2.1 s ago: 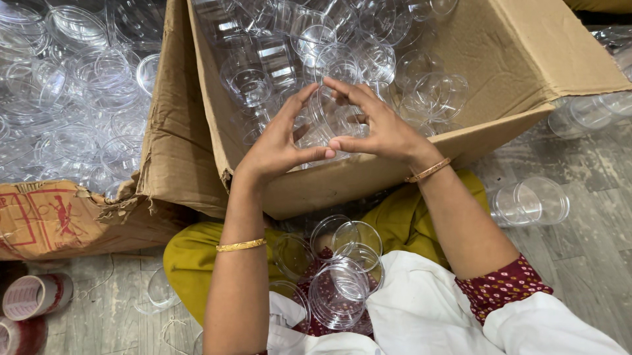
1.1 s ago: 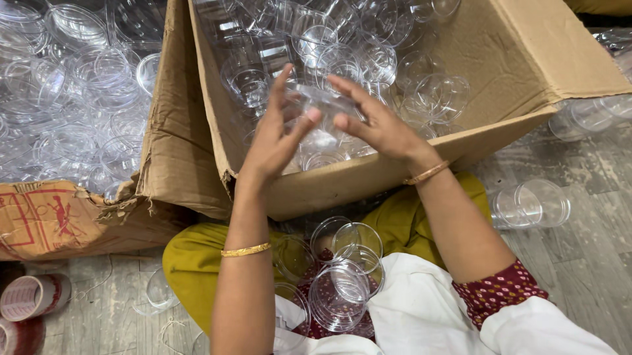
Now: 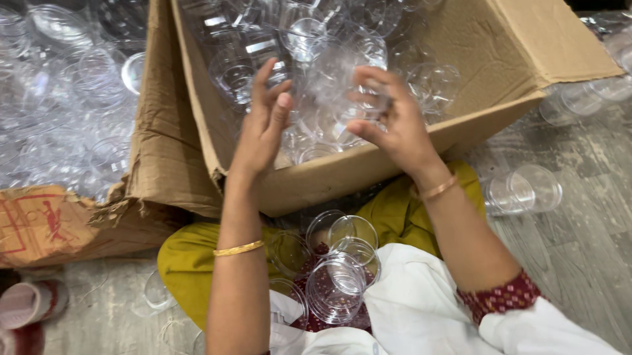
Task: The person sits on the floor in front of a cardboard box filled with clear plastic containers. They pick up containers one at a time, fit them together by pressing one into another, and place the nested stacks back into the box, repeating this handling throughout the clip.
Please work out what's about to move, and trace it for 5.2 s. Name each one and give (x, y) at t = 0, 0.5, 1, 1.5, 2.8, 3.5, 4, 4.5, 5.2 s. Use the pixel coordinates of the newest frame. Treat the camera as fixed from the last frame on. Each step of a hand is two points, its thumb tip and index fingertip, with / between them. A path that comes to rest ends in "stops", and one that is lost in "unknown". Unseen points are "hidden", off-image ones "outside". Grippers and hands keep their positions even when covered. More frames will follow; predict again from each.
clear plastic container with lid: (341, 87) (575, 190) (561, 183) stops
clear plastic container: hidden hidden hidden hidden hidden (292, 108) (291, 107) (294, 110) (296, 131)
clear round plastic lid: (328, 232) (328, 232) (328, 232) (328, 232) (328, 232) (328, 232) (333, 245) (339, 151) (334, 112)
left hand: (282, 94)/(269, 61) (300, 114)/(296, 92) (307, 115)/(304, 93) (308, 114)/(306, 94) (302, 109)/(288, 82) (294, 90)/(242, 72) (294, 91)/(246, 72) (296, 95)/(257, 73) (321, 129)/(294, 86)
right hand: (355, 132)/(365, 76) (535, 196)/(602, 192) (525, 185)/(604, 185) (536, 192)/(618, 194) (330, 134)/(323, 127) (329, 255)/(305, 224) (345, 257)/(331, 245) (373, 144)/(372, 134) (329, 119)/(328, 101)

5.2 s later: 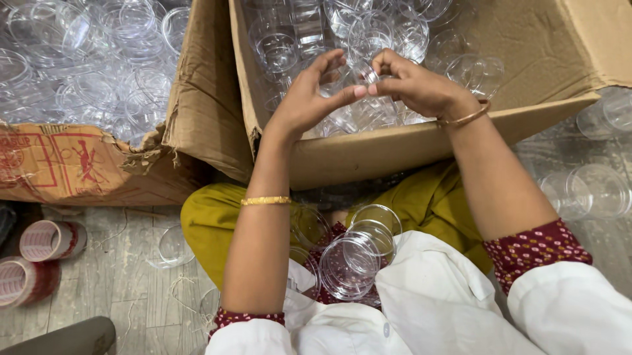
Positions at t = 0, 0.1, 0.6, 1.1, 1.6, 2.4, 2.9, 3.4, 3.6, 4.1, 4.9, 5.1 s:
clear plastic container: (334, 97) (334, 96) (329, 92) (283, 99) (239, 90) (323, 81) (332, 80) (337, 84) (337, 84) (337, 83) (335, 89) (331, 93)
clear round plastic lid: (373, 84) (381, 74) (401, 58) (456, 27) (467, 22) (388, 35) (344, 61) (344, 74) (343, 76) (342, 76) (341, 84) (337, 89)
left hand: (362, 95)/(338, 51) (362, 97)/(333, 50) (375, 120)/(342, 40) (313, 105)/(237, 48) (268, 112)/(183, 68) (347, 120)/(294, 36) (353, 125)/(321, 36) (348, 121)/(317, 38) (347, 123)/(318, 40) (348, 119)/(318, 38) (346, 125)/(315, 49) (340, 131)/(311, 53)
right hand: (370, 87)/(370, 70) (379, 89)/(376, 55) (402, 72)/(404, 5) (492, 23)/outside (495, 18)/outside (377, 72)/outside (341, 95)/(349, 14) (334, 112)/(337, 34) (335, 113)/(339, 32) (333, 115)/(336, 35) (333, 121)/(332, 44) (331, 126)/(329, 50)

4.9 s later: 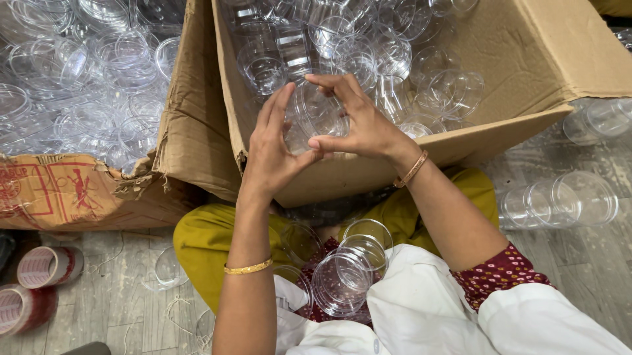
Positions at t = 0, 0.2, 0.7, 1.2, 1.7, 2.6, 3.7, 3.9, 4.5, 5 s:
clear plastic container: (313, 117) (310, 121) (315, 114) (318, 111) (326, 100) (325, 102) (325, 108) stops
clear round plastic lid: (322, 109) (318, 114) (328, 108) (354, 95) (353, 89) (347, 92) (343, 98) (346, 95) (341, 97) (347, 93)
left hand: (326, 151)/(291, 82) (321, 156)/(287, 85) (309, 142)/(295, 74) (309, 94)/(317, 71) (306, 78)/(308, 62) (313, 77)/(316, 63) (343, 145)/(319, 70) (344, 138)/(325, 69) stops
right hand: (312, 149)/(308, 76) (311, 152)/(305, 82) (324, 146)/(317, 73) (338, 136)/(353, 51) (340, 130)/(362, 48) (336, 136)/(349, 52) (339, 136)/(338, 66) (347, 131)/(341, 64) (345, 133)/(340, 65) (354, 122)/(346, 58)

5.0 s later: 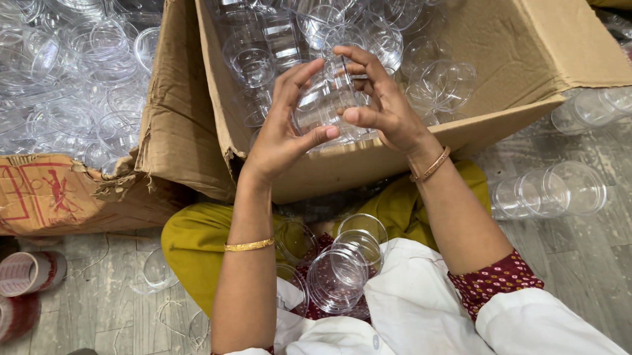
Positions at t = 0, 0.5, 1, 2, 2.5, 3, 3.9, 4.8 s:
clear plastic container: (321, 104) (320, 103) (318, 103) (315, 98) (315, 99) (312, 95) (305, 94) (313, 84)
clear round plastic lid: (342, 89) (341, 87) (350, 74) (338, 79) (340, 76) (332, 78) (338, 75) (348, 77)
left hand: (341, 137)/(319, 62) (341, 135)/(317, 59) (341, 132)/(318, 56) (338, 125)/(312, 54) (334, 125)/(317, 53) (333, 125)/(313, 54) (319, 117)/(286, 52) (306, 80)/(288, 43)
right hand: (350, 119)/(339, 52) (349, 119)/(339, 51) (351, 109)/(344, 40) (341, 113)/(340, 41) (345, 110)/(340, 43) (336, 114)/(335, 41) (345, 106)/(337, 43) (334, 114)/(354, 36)

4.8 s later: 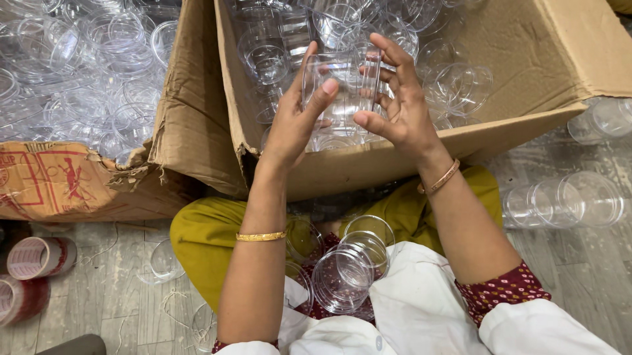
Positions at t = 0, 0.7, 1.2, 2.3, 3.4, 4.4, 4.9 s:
clear plastic container: (334, 89) (333, 95) (330, 100) (337, 99) (600, 204) (598, 190) (598, 190)
clear round plastic lid: (370, 84) (360, 93) (355, 98) (362, 98) (613, 202) (605, 189) (605, 189)
left hand: (327, 85)/(309, 47) (330, 86)/(314, 49) (321, 83)/(321, 58) (334, 113)/(308, 52) (344, 117)/(342, 112) (345, 114)/(340, 111) (348, 122)/(338, 120)
right hand: (354, 121)/(378, 44) (347, 126)/(362, 53) (343, 131)/(356, 58) (362, 106)/(365, 47) (574, 202)/(628, 188) (365, 128)/(353, 97) (355, 150)/(342, 129)

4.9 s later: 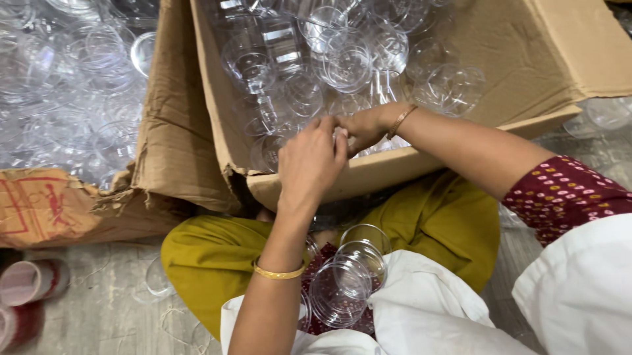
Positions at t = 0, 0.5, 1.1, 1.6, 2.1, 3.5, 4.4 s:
clear plastic container: hidden (335, 139) (337, 131) (324, 96) (297, 92) (315, 115) (487, 117)
clear round plastic lid: (338, 293) (338, 293) (338, 293) (338, 293) (341, 295) (342, 109) (535, 125)
left hand: (344, 133)/(333, 130) (331, 124)/(325, 116) (315, 105)/(320, 105) (296, 81)/(268, 71) (256, 78)/(268, 70) (296, 88)/(304, 79) (295, 97)/(292, 81)
right hand: (353, 158)/(338, 135) (351, 136)/(346, 126) (348, 147)/(338, 146) (341, 81)/(334, 79) (353, 270)/(344, 242) (329, 155)/(341, 63) (454, 154)/(547, 85)

